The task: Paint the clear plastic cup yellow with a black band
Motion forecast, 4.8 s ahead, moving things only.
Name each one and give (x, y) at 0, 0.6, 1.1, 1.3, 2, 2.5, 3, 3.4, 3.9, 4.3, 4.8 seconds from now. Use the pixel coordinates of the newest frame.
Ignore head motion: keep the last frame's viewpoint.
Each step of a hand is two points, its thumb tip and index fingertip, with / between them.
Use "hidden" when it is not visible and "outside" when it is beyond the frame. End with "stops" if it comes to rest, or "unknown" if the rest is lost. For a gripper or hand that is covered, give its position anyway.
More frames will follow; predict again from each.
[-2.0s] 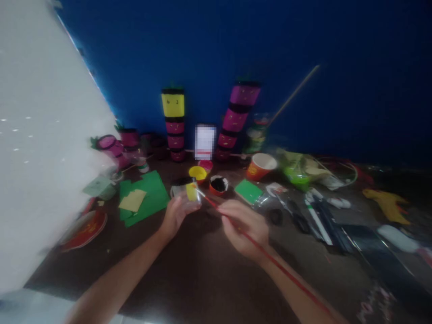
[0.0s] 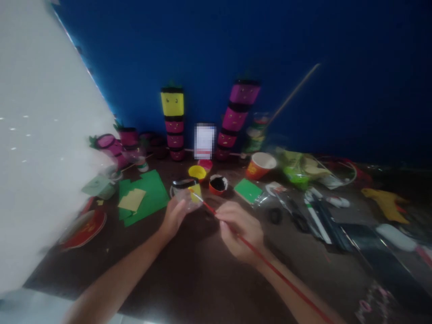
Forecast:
long red paintbrush: (248, 245) (246, 244) (234, 187) (229, 184) (258, 197) (243, 227) (242, 231) (243, 234) (244, 235) stops
left hand: (185, 198)/(189, 191) (183, 195)/(188, 190) (176, 190)/(183, 187) (176, 189)/(182, 186) (179, 190)/(186, 188) stops
right hand: (223, 221)/(215, 221) (223, 228)/(218, 230) (215, 179)/(209, 178) (210, 177)/(205, 177) (234, 184)/(230, 183) (219, 209)/(213, 209) (219, 216)/(213, 217) (220, 218)/(215, 221) (221, 217)/(216, 218) (221, 220)/(217, 223) (223, 217)/(217, 216)

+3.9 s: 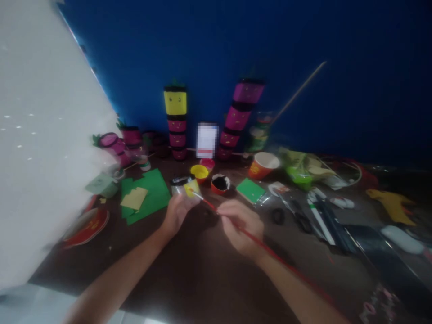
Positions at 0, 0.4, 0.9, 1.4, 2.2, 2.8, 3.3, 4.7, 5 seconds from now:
long red paintbrush: (248, 235) (249, 238) (250, 237) (250, 238) (252, 240) (248, 241) (250, 243) (249, 246) (245, 244)

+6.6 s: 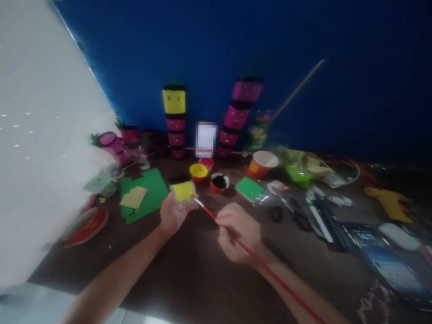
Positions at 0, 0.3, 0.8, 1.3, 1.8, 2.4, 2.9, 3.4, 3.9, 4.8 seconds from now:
right hand: (223, 227)/(218, 227) (224, 227)/(219, 229) (219, 223)/(208, 222) (216, 226)/(206, 226) (218, 226)/(209, 224) (216, 225)/(207, 223) (223, 221)/(214, 213) (215, 223)/(207, 220) (217, 220)/(210, 216) (218, 227)/(211, 227)

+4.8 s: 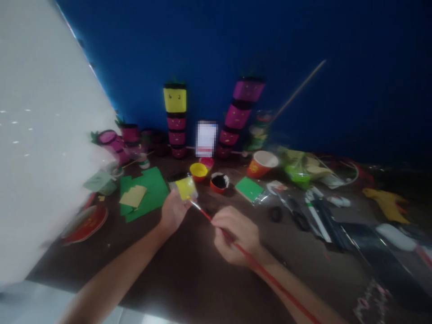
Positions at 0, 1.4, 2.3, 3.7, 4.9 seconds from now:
long red paintbrush: (242, 249) (242, 251) (241, 251) (250, 238) (247, 214)
left hand: (175, 186)/(183, 185) (178, 187)/(187, 185) (176, 187)/(183, 183) (167, 183)/(178, 181) (170, 182)/(180, 181)
right hand: (218, 226)/(211, 226) (218, 227)/(210, 227) (216, 227)/(211, 228) (222, 208)/(216, 206) (224, 194)/(217, 192)

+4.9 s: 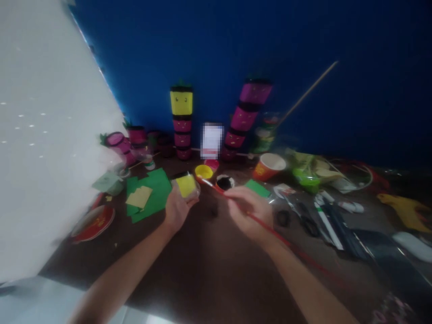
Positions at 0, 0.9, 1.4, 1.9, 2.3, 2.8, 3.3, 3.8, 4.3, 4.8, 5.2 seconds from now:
long red paintbrush: (255, 219) (242, 244) (242, 249) (243, 244) (243, 243) (246, 246) (248, 238) (248, 239) (253, 235) (244, 177) (242, 177)
right hand: (231, 198)/(224, 196) (217, 220)/(209, 218) (216, 224)/(209, 225) (218, 219)/(210, 218) (219, 219)/(213, 218) (220, 219)/(214, 220) (223, 210)/(214, 208) (222, 213)/(213, 214) (227, 207)/(219, 206) (219, 174)/(214, 174) (217, 175)/(213, 175)

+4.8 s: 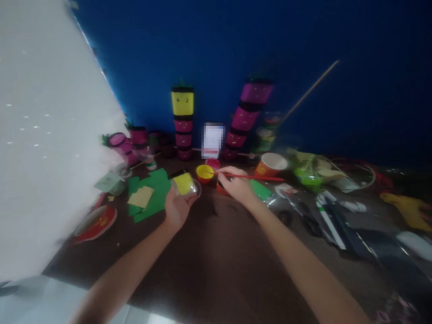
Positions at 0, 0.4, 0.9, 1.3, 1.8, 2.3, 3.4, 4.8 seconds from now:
long red paintbrush: (246, 176) (243, 177) (250, 227) (251, 230) (246, 229) (250, 231) (247, 238) (241, 244)
right hand: (220, 173)/(215, 174) (218, 174)/(214, 175) (224, 209)/(216, 208) (224, 212)/(217, 213) (223, 210)/(216, 210) (225, 212)/(219, 213) (222, 217)/(216, 219) (215, 225)/(208, 224)

